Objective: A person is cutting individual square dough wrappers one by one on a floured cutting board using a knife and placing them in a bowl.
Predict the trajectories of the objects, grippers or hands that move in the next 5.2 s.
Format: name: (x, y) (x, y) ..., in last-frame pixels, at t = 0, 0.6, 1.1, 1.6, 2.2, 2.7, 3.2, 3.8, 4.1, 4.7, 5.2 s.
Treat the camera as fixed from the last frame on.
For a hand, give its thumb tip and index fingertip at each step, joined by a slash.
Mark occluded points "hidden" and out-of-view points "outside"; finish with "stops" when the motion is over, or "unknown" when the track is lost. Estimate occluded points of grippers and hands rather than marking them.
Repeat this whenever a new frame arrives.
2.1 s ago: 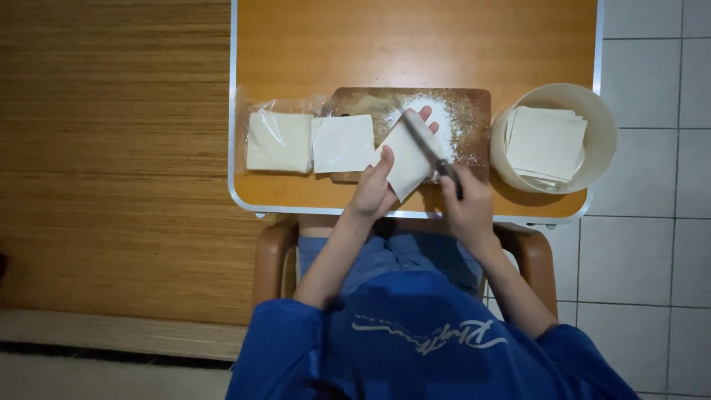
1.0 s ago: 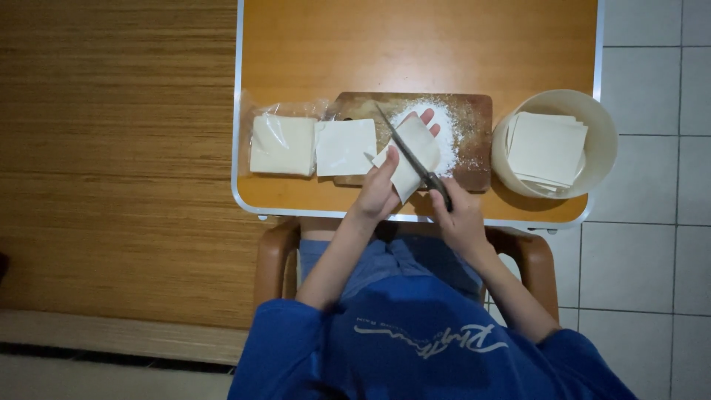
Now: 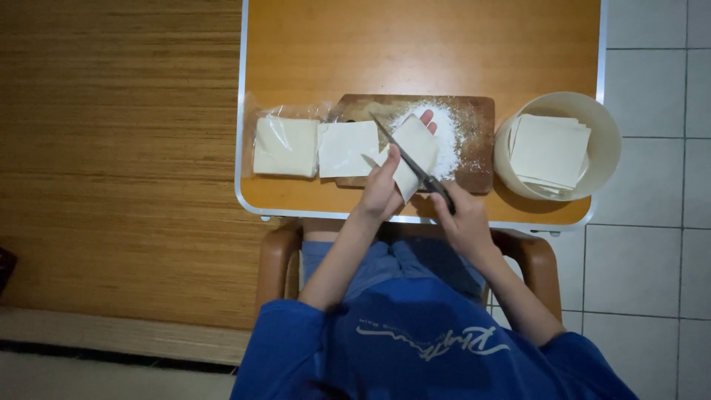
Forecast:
black-handled knife: (413, 164) (412, 155) (430, 143) (414, 160) (411, 164) (434, 144) (423, 158) (488, 106) (506, 99) (411, 165) (413, 161)
square dough wrapper: (409, 157) (407, 154) (408, 159) (410, 158) (408, 157) (411, 163) (408, 160) (422, 156) (424, 167) (407, 142) (409, 142)
left hand: (396, 142)/(417, 116) (393, 143)/(412, 112) (395, 140)/(422, 114) (397, 143)/(421, 115) (396, 144)/(417, 114) (398, 147)/(422, 116) (392, 146)/(416, 116) (387, 144)/(411, 125) (387, 158)/(418, 145) (375, 146)/(405, 132) (379, 144)/(410, 129)
right hand: (429, 191)/(432, 193) (432, 184)/(432, 189) (446, 175)/(446, 181) (431, 187)/(433, 197) (426, 194)/(428, 192) (451, 175)/(447, 179) (437, 182)/(438, 185) (442, 171)/(461, 169) (455, 163)/(477, 160) (434, 193)/(430, 194) (432, 189)/(432, 191)

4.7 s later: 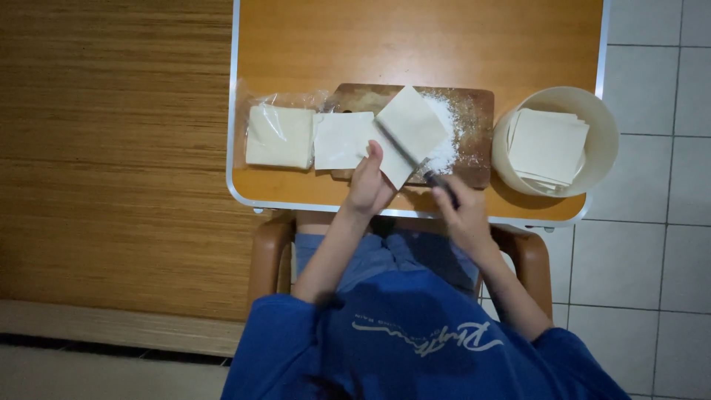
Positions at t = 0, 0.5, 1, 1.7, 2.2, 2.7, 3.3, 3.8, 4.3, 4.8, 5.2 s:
black-handled knife: (409, 158) (411, 153) (427, 139) (430, 136) (408, 161) (430, 139) (413, 165) (430, 142) (416, 155) (426, 143) (417, 149)
left hand: (373, 138)/(404, 125) (378, 136)/(409, 121) (376, 136)/(409, 121) (386, 140)/(417, 131) (385, 134)/(422, 135) (386, 140)/(418, 132) (393, 147)/(420, 137) (397, 147)/(426, 136) (394, 152)/(418, 142) (397, 155)/(420, 147) (398, 158)/(417, 149)
right hand: (432, 187)/(428, 188) (430, 182)/(430, 184) (442, 172)/(444, 171) (442, 172)/(442, 167) (421, 187)/(425, 179) (440, 172)/(441, 171) (429, 191)/(427, 192) (438, 175)/(437, 175) (432, 178)/(433, 180) (437, 171)/(437, 179) (432, 175)/(433, 179)

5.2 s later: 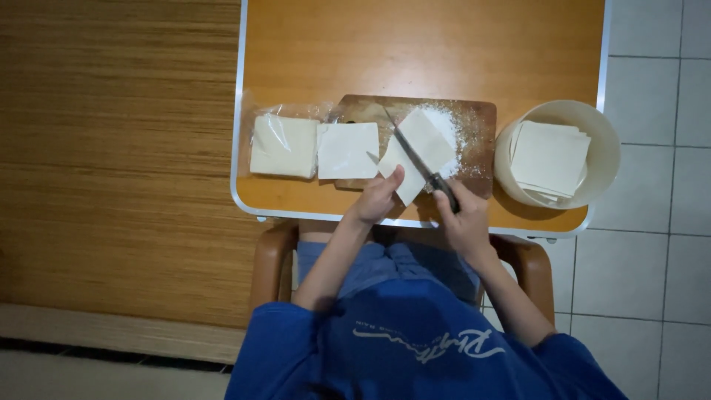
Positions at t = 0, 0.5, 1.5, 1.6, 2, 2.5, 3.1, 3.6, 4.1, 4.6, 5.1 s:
black-handled knife: (420, 162) (433, 147) (417, 163) (425, 157) (464, 127) (489, 102) (489, 112) (426, 163) (415, 176) (434, 154) (411, 170)
square dough wrapper: (417, 154) (417, 156) (416, 157) (414, 158) (410, 158) (413, 163) (425, 177) (415, 158) stops
left hand: (401, 170)/(420, 161) (401, 166)/(421, 157) (402, 163)/(421, 151) (397, 166)/(419, 157) (383, 144)/(410, 130) (370, 159)/(376, 120) (410, 156)/(431, 157) (391, 153)/(413, 143) (402, 143)/(428, 127) (396, 145)/(423, 133) (401, 139)/(431, 127)
right hand: (434, 188)/(436, 191) (444, 177)/(445, 184) (429, 192)/(433, 192) (440, 184)/(444, 187) (452, 174)/(449, 180) (440, 169)/(462, 166) (455, 158)/(469, 162) (445, 193)/(444, 192) (427, 202)/(429, 203) (446, 185)/(444, 183) (427, 200)/(427, 201)

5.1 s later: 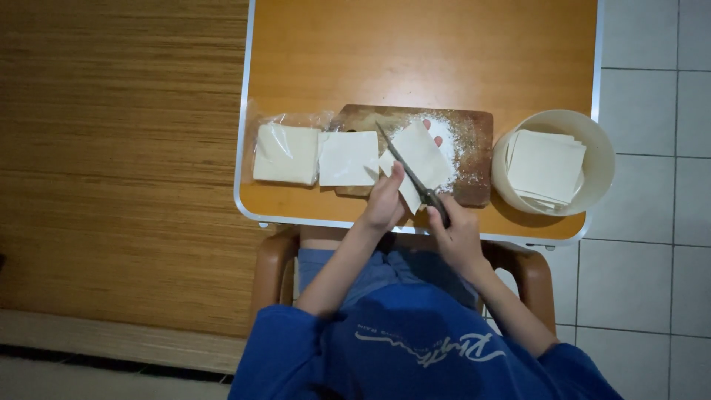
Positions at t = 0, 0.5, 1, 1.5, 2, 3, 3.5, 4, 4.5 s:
black-handled knife: (412, 176) (439, 155) (416, 175) (462, 160) (488, 119) (453, 131) (432, 162) (410, 176) (458, 155)
square dough wrapper: (414, 163) (412, 168) (414, 166) (412, 167) (426, 176) (415, 161) (406, 164) stops
left hand: (402, 145)/(431, 133) (400, 155)/(435, 142) (404, 146)/(435, 136) (394, 158)/(421, 150) (406, 158)/(406, 125) (433, 197)/(432, 152) (398, 164)/(421, 155) (403, 149)/(428, 136) (400, 168)/(418, 159)
right hand: (428, 205)/(427, 207) (453, 188)/(451, 190) (430, 206)/(432, 198) (470, 179)/(462, 183) (446, 182)/(466, 179) (451, 182)/(450, 187) (451, 194)/(447, 190) (430, 206)/(429, 208) (465, 184)/(457, 186)

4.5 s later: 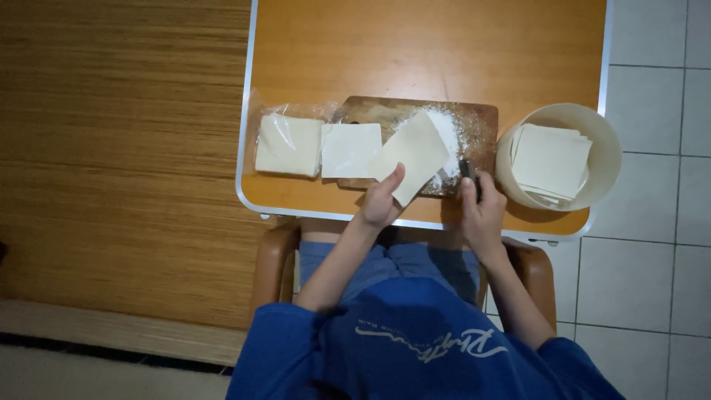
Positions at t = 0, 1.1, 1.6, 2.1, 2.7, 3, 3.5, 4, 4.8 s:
black-handled knife: (462, 150) (530, 105) (456, 158) (413, 176) (417, 172) (417, 172) (453, 154) (488, 116) (421, 178)
square dough wrapper: (410, 157) (436, 178) (422, 157) (417, 151) (420, 154) (417, 152) (411, 150) (423, 161) (420, 156)
left hand: (403, 162)/(422, 154) (430, 175)/(440, 142) (398, 147)/(422, 140) (399, 150)/(427, 136) (402, 153)/(427, 140) (397, 150)/(425, 138) (390, 150)/(417, 135) (381, 154)/(407, 135) (403, 152)/(425, 142)
right hand: (468, 179)/(460, 182) (457, 171)/(482, 168) (458, 185)/(458, 193) (431, 210)/(431, 203) (427, 204)/(431, 203) (429, 201)/(435, 204) (456, 180)/(455, 182) (443, 175)/(463, 174) (443, 205)/(448, 196)

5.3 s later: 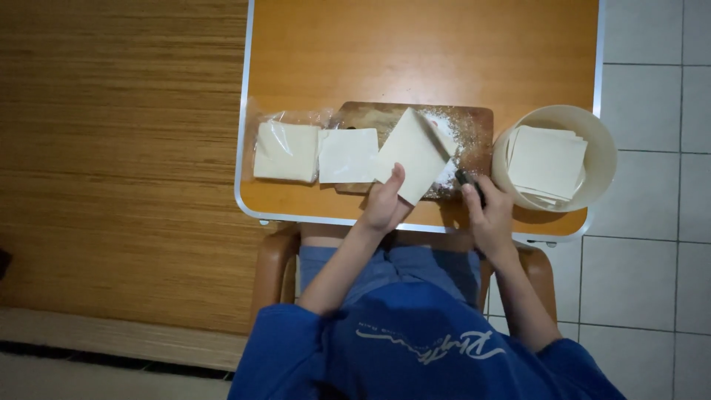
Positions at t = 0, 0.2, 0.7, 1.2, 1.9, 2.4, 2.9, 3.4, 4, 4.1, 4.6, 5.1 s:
black-handled knife: (448, 158) (420, 177) (440, 157) (422, 175) (438, 160) (421, 173) (454, 149) (438, 158) (437, 157) (418, 178) (436, 168) (432, 169)
square dough wrapper: (413, 154) (416, 156) (416, 155) (418, 156) (413, 159) (412, 158) (414, 160) (417, 158) (419, 157) (418, 159) (417, 169) (420, 167)
left hand: (399, 158)/(424, 145) (403, 160)/(424, 145) (401, 162)/(422, 145) (406, 160)/(429, 141) (398, 165)/(421, 151) (404, 153)/(425, 138) (399, 162)/(423, 151) (405, 168)/(424, 158) (405, 169)/(422, 158) (409, 167)/(424, 156) (412, 171)/(426, 169) (417, 166)/(431, 165)
right hand: (468, 183)/(464, 192) (438, 204)/(436, 200) (452, 189)/(450, 193) (436, 199)/(438, 199) (452, 187)/(452, 185) (433, 202)/(438, 201) (466, 179)/(464, 181) (452, 188)/(452, 186) (449, 188)/(450, 185) (430, 199)/(431, 199) (448, 188)/(446, 189) (443, 188)/(442, 191)

